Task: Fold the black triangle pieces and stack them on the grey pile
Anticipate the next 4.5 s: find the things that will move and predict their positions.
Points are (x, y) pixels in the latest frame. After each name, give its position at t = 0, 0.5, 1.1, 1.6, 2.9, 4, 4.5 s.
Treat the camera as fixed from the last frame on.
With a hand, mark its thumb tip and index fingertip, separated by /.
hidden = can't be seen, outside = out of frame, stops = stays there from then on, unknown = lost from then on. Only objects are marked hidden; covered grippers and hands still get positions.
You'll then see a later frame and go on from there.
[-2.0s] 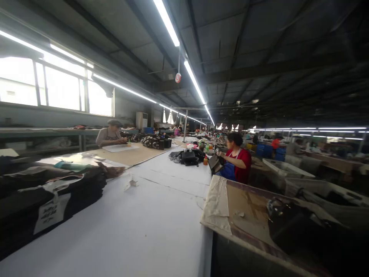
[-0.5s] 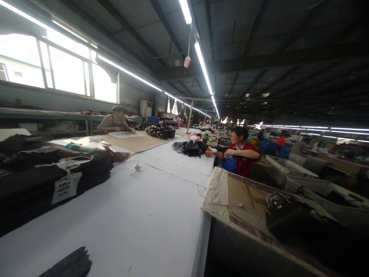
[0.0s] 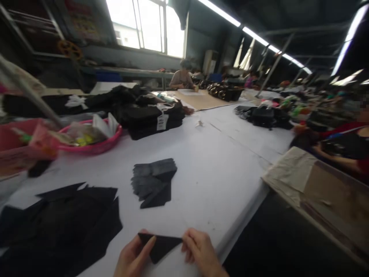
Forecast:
black triangle piece: (161, 245) (160, 247) (61, 240) hidden hidden hidden hidden
black triangle piece: (160, 197) (160, 197) (160, 197) (154, 201) (168, 259) (168, 265) (168, 266)
left hand: (154, 243)/(153, 247) (150, 240)/(151, 247) (54, 244)/(58, 252) (132, 234)/(137, 234) (148, 250)/(150, 255) (149, 253)/(152, 253) (147, 257)/(152, 246)
right hand: (180, 235)/(180, 248) (181, 235)/(180, 250) (178, 225)/(180, 232) (159, 201)/(150, 196) (165, 254)/(162, 243) (166, 259)/(158, 248) (165, 260)/(156, 248)

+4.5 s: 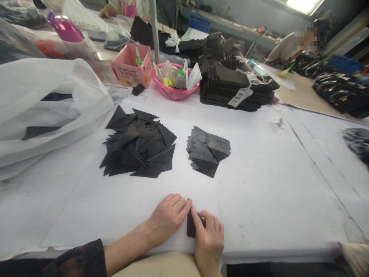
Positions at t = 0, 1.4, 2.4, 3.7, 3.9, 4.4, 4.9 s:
black triangle piece: (193, 223) (189, 218) (190, 221) (190, 213) stops
left hand: (187, 207)/(192, 203) (180, 201)/(186, 192) (182, 212)/(191, 204) (186, 212)/(193, 206) (188, 213)/(195, 208) (190, 217)/(196, 212) (194, 225)/(200, 219)
right hand: (198, 221)/(193, 206) (195, 218)/(191, 204) (201, 227)/(196, 213) (202, 227)/(197, 215) (202, 228)/(197, 215) (207, 235)/(202, 224) (208, 237)/(203, 228)

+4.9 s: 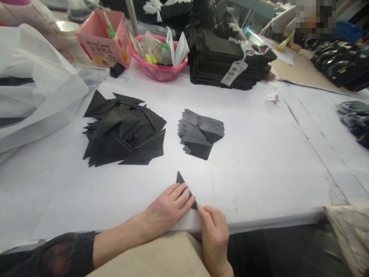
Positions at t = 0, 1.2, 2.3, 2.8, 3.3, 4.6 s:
left hand: (189, 205)/(195, 199) (191, 209)/(198, 203) (189, 211)/(198, 204) (187, 208)/(194, 202) (179, 195)/(186, 186) (179, 195)/(184, 187)
right hand: (203, 214)/(198, 206) (203, 215)/(199, 209) (211, 225)/(204, 213) (201, 215)/(196, 204) (209, 223)/(201, 212) (192, 205)/(198, 202)

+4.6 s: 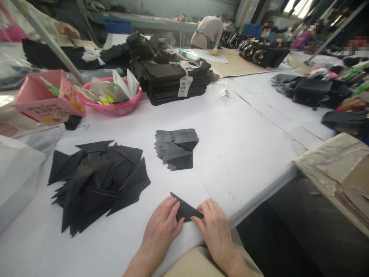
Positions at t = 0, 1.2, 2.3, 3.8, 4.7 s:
black triangle piece: (185, 210) (119, 200) hidden hidden hidden
black triangle piece: (183, 162) (183, 162) (200, 152) (184, 215) (183, 217)
left hand: (179, 215)/(181, 204) (126, 195)/(125, 194) (166, 194)/(168, 192) (167, 208)/(172, 203) (172, 211)/(174, 209)
right hand: (196, 216)/(198, 211) (197, 198)/(194, 198) (200, 155)/(201, 154) (188, 214)/(184, 205) (187, 211)/(179, 207)

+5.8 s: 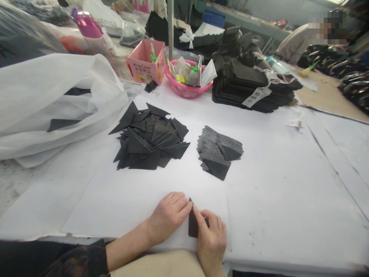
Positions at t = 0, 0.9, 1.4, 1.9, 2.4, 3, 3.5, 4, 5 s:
black triangle piece: (194, 222) (194, 222) (191, 216) (190, 217) (192, 219) (193, 217) (196, 220) (198, 221) (202, 223)
left hand: (190, 208)/(192, 206) (189, 207)/(192, 203) (187, 202)/(191, 198) (185, 207)/(192, 201) (183, 208)/(192, 202) (183, 212)/(193, 203) (187, 215)/(197, 208) (188, 219)/(199, 212) (196, 229)/(203, 220)
right hand: (201, 220)/(195, 206) (201, 219)/(195, 206) (197, 215)/(193, 202) (197, 213)/(195, 202) (206, 226)/(199, 211) (203, 224)/(199, 210) (203, 223)/(200, 209) (208, 233)/(204, 219) (216, 243)/(211, 231)

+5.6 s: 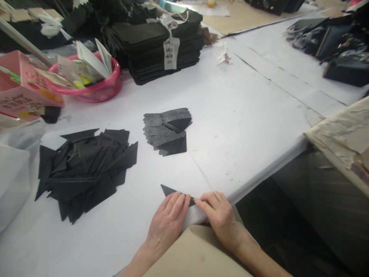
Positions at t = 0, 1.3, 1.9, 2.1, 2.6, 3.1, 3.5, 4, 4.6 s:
black triangle piece: (179, 197) (179, 197) (179, 196) (179, 196) (177, 195) (180, 199) (177, 199) (174, 197) (166, 204)
left hand: (183, 210)/(190, 197) (189, 213)/(195, 200) (187, 210)/(196, 200) (187, 210)/(196, 200) (184, 211)/(191, 200) (174, 202)/(174, 190) (173, 202)/(169, 186) (172, 201)/(161, 181) (161, 198)/(163, 193)
right hand: (201, 204)/(194, 201) (206, 204)/(199, 203) (207, 207)/(199, 201) (210, 208)/(200, 201) (200, 207)/(193, 198) (210, 209)/(201, 202) (190, 205)/(184, 195) (186, 199)/(186, 194) (174, 203)/(176, 204)

